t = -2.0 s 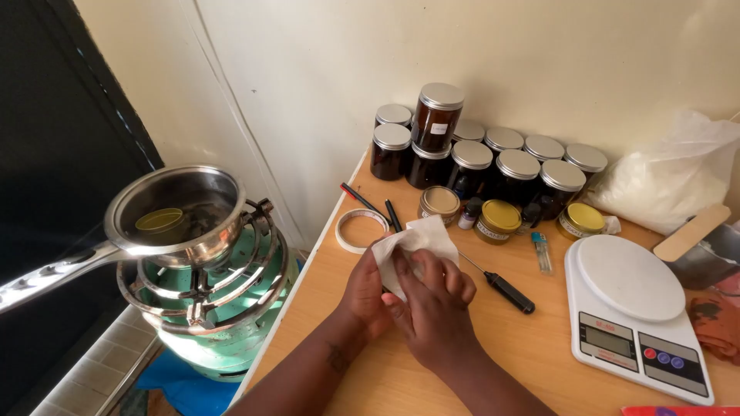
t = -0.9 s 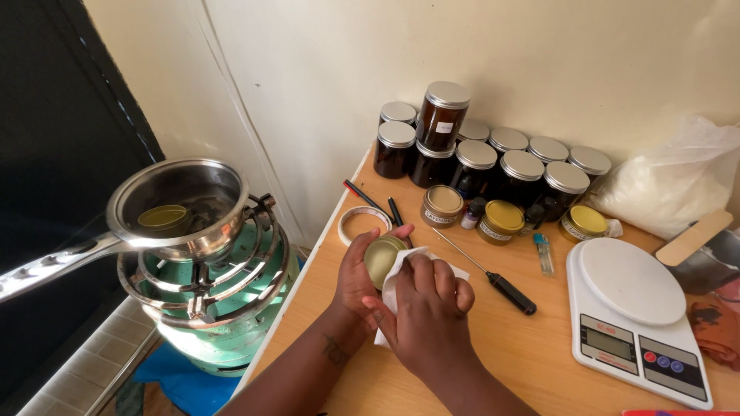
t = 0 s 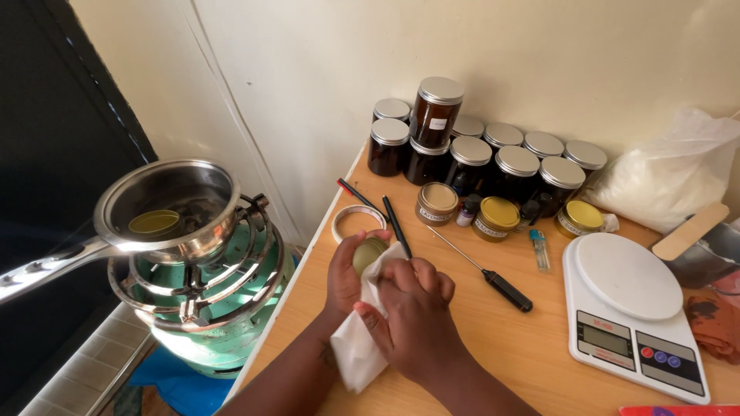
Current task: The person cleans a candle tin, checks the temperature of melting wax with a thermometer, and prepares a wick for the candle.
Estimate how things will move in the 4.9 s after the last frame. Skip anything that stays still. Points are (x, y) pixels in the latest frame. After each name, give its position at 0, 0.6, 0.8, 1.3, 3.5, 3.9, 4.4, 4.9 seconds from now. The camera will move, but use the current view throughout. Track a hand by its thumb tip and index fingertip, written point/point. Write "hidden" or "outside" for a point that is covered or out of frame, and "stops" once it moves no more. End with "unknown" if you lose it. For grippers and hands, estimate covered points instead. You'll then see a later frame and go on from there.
white paper towel: (363, 329) (362, 315) (353, 325) (359, 311) (380, 325) (373, 290) stops
left hand: (364, 229)/(386, 235) (369, 231)/(396, 242) (363, 226)/(381, 232) (378, 280)/(377, 239) (357, 231)/(395, 237) (362, 227)/(398, 233) (374, 232)/(401, 239) (378, 233)/(398, 247)
right hand: (358, 306)/(372, 288) (345, 316)/(384, 272) (353, 323)/(373, 298) (347, 320)/(385, 278) (383, 381)/(397, 387) (364, 308)/(374, 304) (374, 297)/(384, 286) (375, 305)/(376, 306)

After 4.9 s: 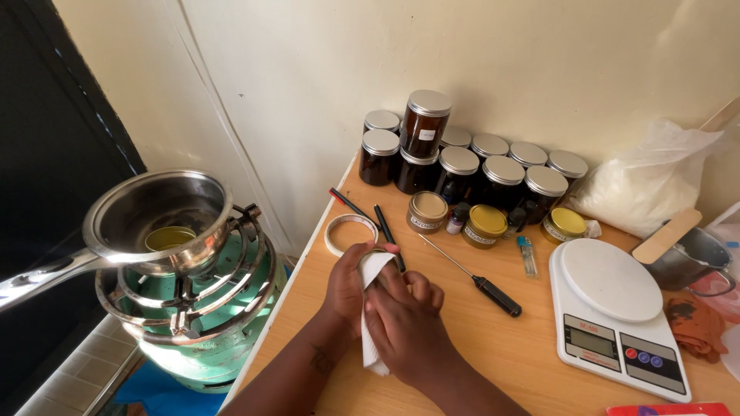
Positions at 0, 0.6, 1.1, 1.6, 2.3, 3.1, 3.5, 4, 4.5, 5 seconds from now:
shallow gold tin lid: (372, 261) (373, 262) (348, 251) (347, 252) (353, 258) (373, 268) (428, 276) (430, 275) (422, 271) (425, 265)
white paper towel: (372, 295) (362, 319) (408, 289) (412, 289) (418, 265) (403, 310) (426, 317) (422, 307) stops
left hand: (372, 238)/(392, 252) (376, 239)/(389, 253) (340, 226)/(355, 223) (337, 228)/(359, 219) (343, 237)/(365, 226) (362, 245)/(385, 231) (410, 271)/(403, 245) (378, 246)/(395, 227) (377, 247)/(422, 278) (394, 240)/(402, 241)
right hand: (370, 309)/(371, 310) (365, 303)/(366, 309) (413, 269)/(416, 261) (427, 262)/(429, 272) (447, 286)/(435, 276) (450, 303)/(413, 251) (456, 255)/(418, 231) (446, 246)/(438, 245) (442, 245)/(429, 252) (452, 246)/(436, 247)

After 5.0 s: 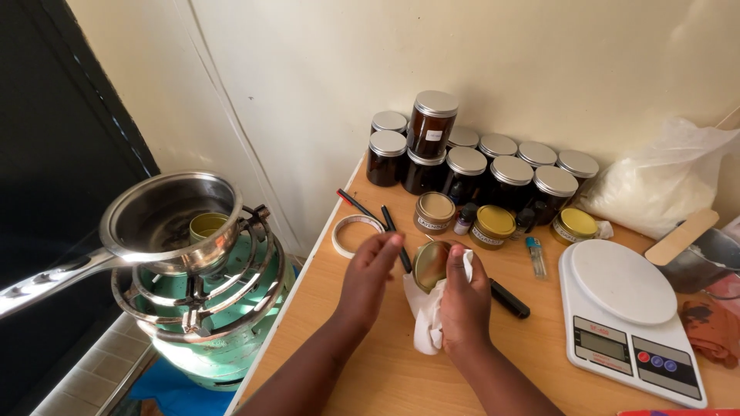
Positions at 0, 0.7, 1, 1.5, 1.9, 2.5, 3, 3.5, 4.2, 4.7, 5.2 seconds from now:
shallow gold tin lid: (431, 265) (434, 277) (435, 282) (437, 292) (432, 294) (428, 269) (431, 271) (429, 267) (412, 288) (424, 278) (426, 271)
left hand: (401, 240)/(408, 241) (431, 276)/(421, 240) (421, 275)/(396, 228) (382, 252)/(379, 218) (383, 249)/(387, 225) (389, 238)/(423, 261) (402, 240)/(412, 256) (383, 237)/(409, 258) (413, 264)/(410, 254) (413, 270)/(400, 278) (409, 269)/(395, 293)
right hand: (458, 246)/(443, 248) (455, 238)/(410, 242) (443, 238)/(409, 244) (445, 255)/(441, 266) (436, 260)/(432, 260) (441, 252)/(421, 276) (444, 256)/(433, 256) (441, 261)/(441, 244) (428, 273)/(410, 266) (442, 277)/(429, 264) (441, 268)/(440, 238)

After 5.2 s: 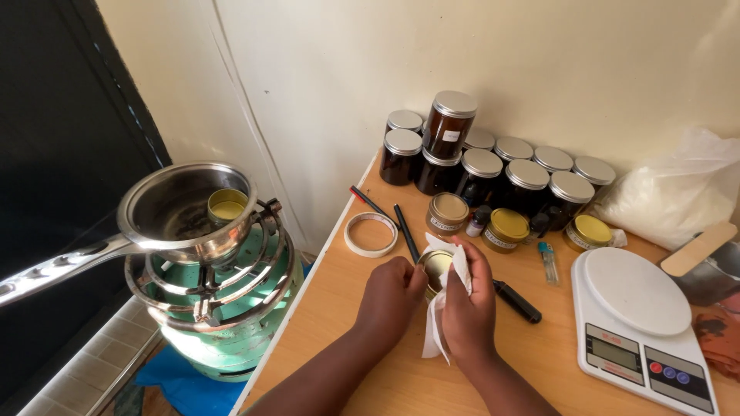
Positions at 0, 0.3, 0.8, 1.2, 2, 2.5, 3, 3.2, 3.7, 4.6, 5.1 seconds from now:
shallow gold tin lid: (436, 270) (443, 267) (429, 275) (422, 289) (442, 292) (436, 287) (404, 247) stops
white paper towel: (441, 303) (442, 304) (441, 313) (441, 325) (444, 316) (429, 326) (487, 180) (466, 213) (557, 163) (511, 188) (497, 232)
left hand: (419, 268)/(404, 291) (434, 286)/(423, 310) (404, 242)/(410, 257) (426, 257)/(399, 287) (429, 269)/(430, 251) (426, 268)/(440, 253) (385, 245)/(392, 250) (381, 241)/(389, 248) (379, 244)/(390, 252) (382, 247)/(390, 263) (380, 249)/(392, 256)
right hand: (452, 268)/(452, 238) (448, 261)/(440, 256) (444, 264)/(437, 254) (435, 260)/(427, 283) (478, 256)/(426, 256) (438, 258)/(417, 268) (444, 185)/(459, 159) (420, 212)/(432, 194) (597, 168)/(602, 170) (555, 186)/(555, 165) (521, 251)/(511, 223)

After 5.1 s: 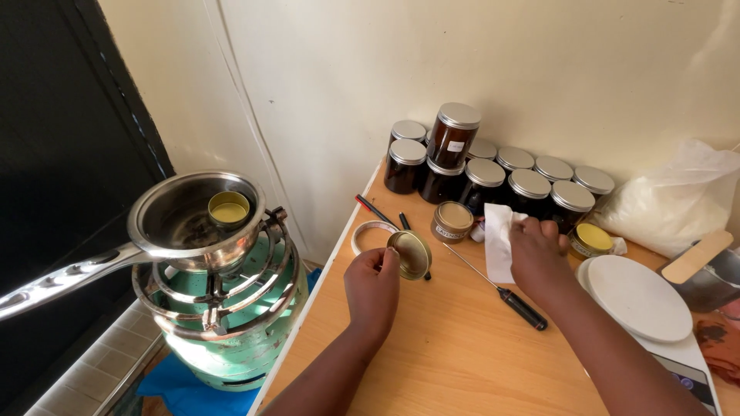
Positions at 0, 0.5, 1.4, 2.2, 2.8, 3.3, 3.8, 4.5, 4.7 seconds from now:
shallow gold tin lid: (408, 254) (439, 224) (444, 206) stops
white paper towel: (502, 240) (602, 259) (531, 349) (531, 349) (531, 349) (531, 349) (523, 377) (471, 376) (482, 377)
black-handled probe thermometer: (512, 302) (512, 302) (512, 302) (512, 302) (512, 302) (506, 277) stops
small dropper bottle with pale purple label: (478, 231) (478, 231) (488, 256) (476, 247) (500, 226) stops
left hand: (388, 257)/(399, 264) (412, 229)/(397, 241) (452, 248)/(447, 250) (433, 271)/(432, 270) (388, 234)/(393, 234) (380, 234)/(391, 244) (392, 239)/(406, 257) (467, 277)/(510, 325) (514, 364)/(491, 358)
right hand: (525, 259)/(515, 231) (630, 232)/(596, 221) (481, 274)/(503, 277) (474, 246)/(489, 250) (499, 226)/(504, 217) (503, 285)/(518, 284) (503, 328)/(519, 338) (472, 298)/(471, 321) (472, 283)/(464, 313)

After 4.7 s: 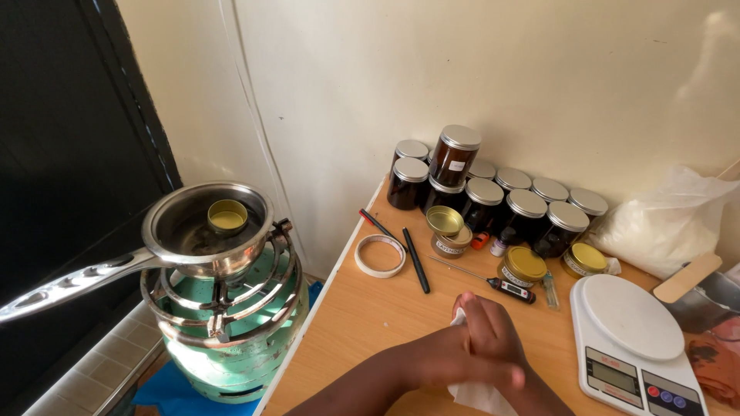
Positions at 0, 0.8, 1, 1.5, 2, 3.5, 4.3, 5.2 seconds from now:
white paper towel: (480, 387) (437, 366) (434, 370) (450, 354) (453, 340) stops
black-handled probe thermometer: (502, 287) (502, 287) (502, 287) (493, 287) (504, 292) (249, 223) (264, 212) (254, 211)
left hand: (511, 372)/(488, 367) (390, 245)/(392, 234) (448, 302)/(445, 269) (444, 287)/(418, 313) (443, 266)/(425, 289) (187, 192)/(192, 193) (230, 206)/(226, 202) (203, 208)/(203, 216)
right hand: (470, 295)/(463, 324) (434, 318)/(440, 307) (441, 317)/(438, 300) (492, 300)/(490, 280) (507, 304)/(513, 294) (251, 232)/(255, 225) (269, 230)/(270, 217) (259, 224)/(264, 216)

